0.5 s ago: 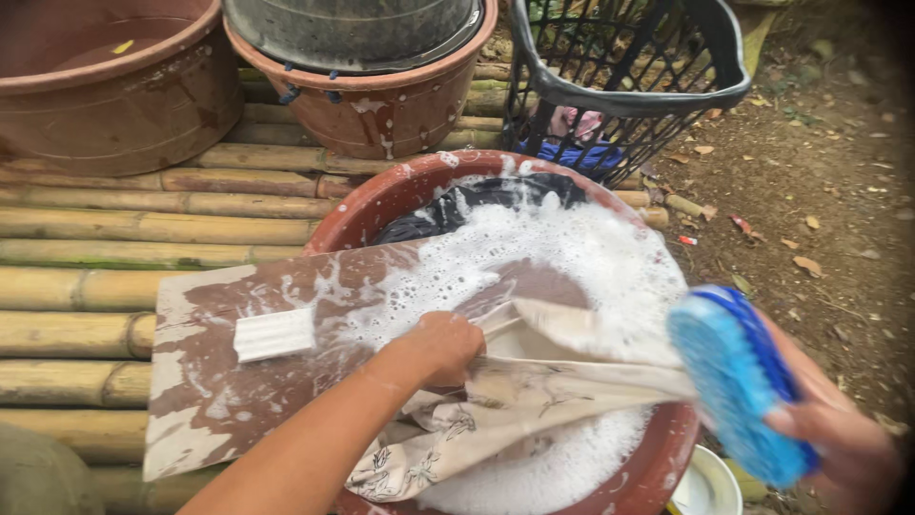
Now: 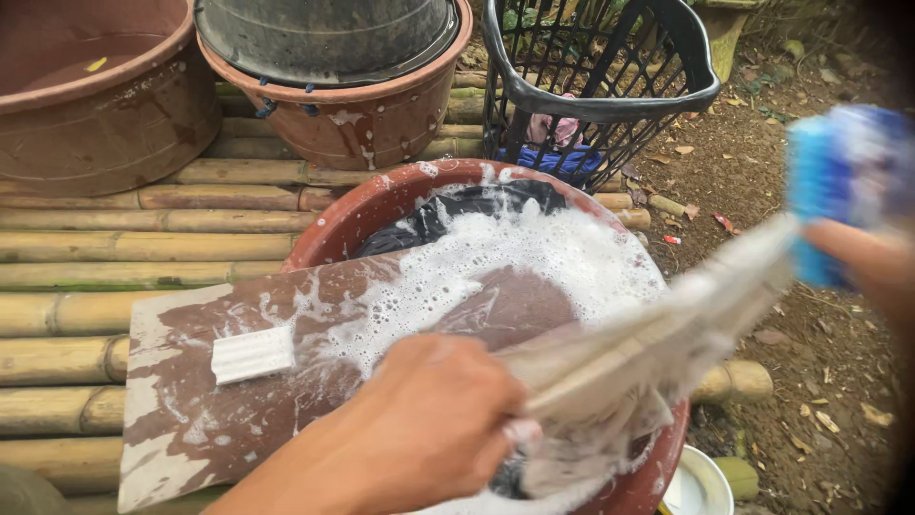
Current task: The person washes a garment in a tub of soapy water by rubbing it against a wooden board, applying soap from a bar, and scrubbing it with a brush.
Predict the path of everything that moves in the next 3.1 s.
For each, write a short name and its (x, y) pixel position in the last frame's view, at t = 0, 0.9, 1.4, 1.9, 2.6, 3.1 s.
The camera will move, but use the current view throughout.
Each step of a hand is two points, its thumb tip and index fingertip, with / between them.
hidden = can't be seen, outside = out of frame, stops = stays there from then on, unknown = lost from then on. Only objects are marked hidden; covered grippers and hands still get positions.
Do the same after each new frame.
blue scrub brush: (846, 193) (379, 346) (447, 274) (525, 299) (512, 305) (561, 275)
cream floral-print garment: (622, 372) (484, 322) (453, 348) (457, 343) (454, 340) (471, 340)
left hand: (498, 425)/(474, 417) (341, 383)/(333, 382) (344, 388)/(336, 386) (340, 386)/(331, 385) (343, 385)/(331, 386) (358, 373)/(349, 370)
right hand: (795, 242)/(856, 182) (390, 373)/(378, 338) (444, 294)/(436, 266) (508, 322)/(525, 315) (495, 338)/(500, 308) (553, 276)/(566, 238)

